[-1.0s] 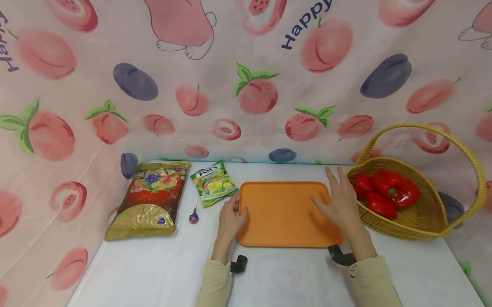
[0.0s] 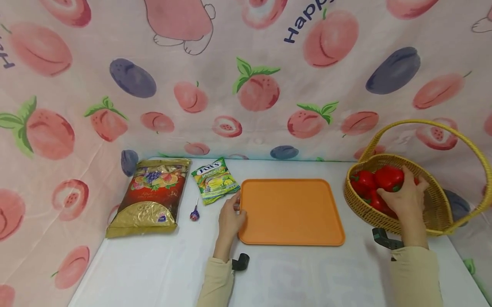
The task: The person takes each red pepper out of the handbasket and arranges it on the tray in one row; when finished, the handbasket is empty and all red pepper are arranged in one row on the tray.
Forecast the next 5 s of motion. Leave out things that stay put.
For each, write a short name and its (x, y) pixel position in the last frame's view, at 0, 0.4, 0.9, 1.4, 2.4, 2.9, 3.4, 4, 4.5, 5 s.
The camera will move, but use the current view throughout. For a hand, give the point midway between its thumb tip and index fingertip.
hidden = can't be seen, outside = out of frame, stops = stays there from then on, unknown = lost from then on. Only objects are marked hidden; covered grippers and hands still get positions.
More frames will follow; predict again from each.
red bell pepper: (390, 178) (393, 177) (386, 165) (346, 158) (316, 164) (277, 172) (261, 178) (254, 179) stops
right hand: (394, 178) (397, 177) (387, 161) (348, 156) (316, 162) (278, 172) (261, 178) (254, 177) (254, 177) (269, 174)

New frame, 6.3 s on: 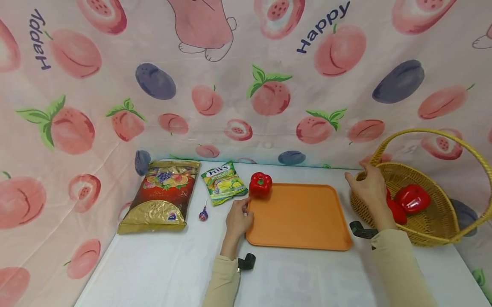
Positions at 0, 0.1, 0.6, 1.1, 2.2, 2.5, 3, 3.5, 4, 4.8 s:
red bell pepper: (371, 189) (371, 189) (371, 189) (372, 188) (372, 185) (374, 183) (374, 181) (373, 179) (374, 171) (361, 166)
right hand: (354, 168) (356, 168) (371, 171) (373, 179) (377, 178) (380, 176) (379, 174) (381, 173) (386, 168) (370, 162)

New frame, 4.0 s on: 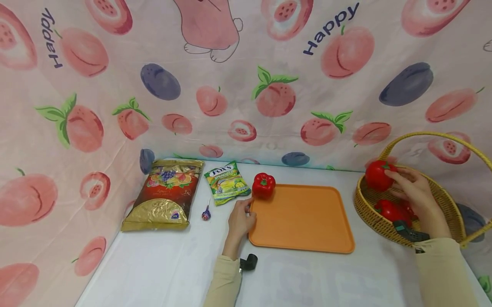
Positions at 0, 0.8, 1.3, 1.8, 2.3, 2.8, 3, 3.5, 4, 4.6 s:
red bell pepper: (380, 175) (366, 169) (357, 168) (348, 169) (338, 170) (329, 172) (325, 174) (313, 178) (301, 183) (293, 187)
right hand: (391, 171) (375, 164) (366, 164) (356, 165) (347, 166) (339, 167) (334, 169) (322, 173) (309, 179) (300, 182)

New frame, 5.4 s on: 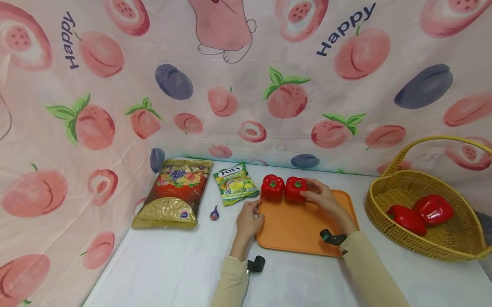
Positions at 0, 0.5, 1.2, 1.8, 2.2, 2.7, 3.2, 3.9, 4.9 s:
red bell pepper: (407, 220) (407, 220) (407, 220) (407, 220) (407, 220) (407, 220) (407, 220) (410, 220) (401, 211)
right hand: (302, 185) (302, 183) (310, 179) (328, 173) (346, 168) (370, 168) (383, 179) (400, 202) (405, 200)

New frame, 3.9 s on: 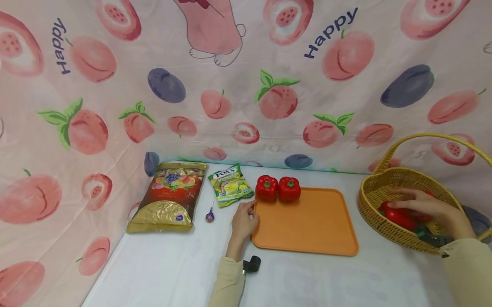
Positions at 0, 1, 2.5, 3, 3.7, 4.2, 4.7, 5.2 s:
red bell pepper: (398, 215) (389, 206) (384, 180) (370, 180) (351, 177) (335, 178) (321, 183) (317, 186)
right hand: (391, 198) (395, 196) (392, 177) (379, 178) (360, 175) (343, 176) (327, 181) (321, 185)

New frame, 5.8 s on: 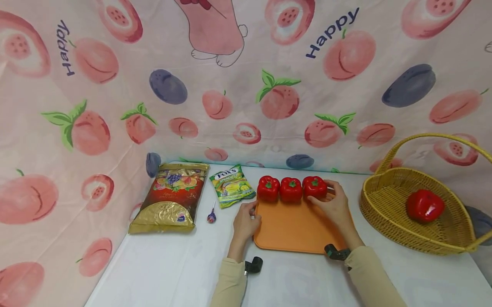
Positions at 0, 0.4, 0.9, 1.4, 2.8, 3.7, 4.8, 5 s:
red bell pepper: (425, 206) (425, 206) (425, 206) (425, 206) (425, 207) (424, 205) (412, 199) (407, 194)
right hand: (317, 188) (318, 186) (332, 180) (350, 175) (432, 191) (427, 201) (420, 193) (415, 190)

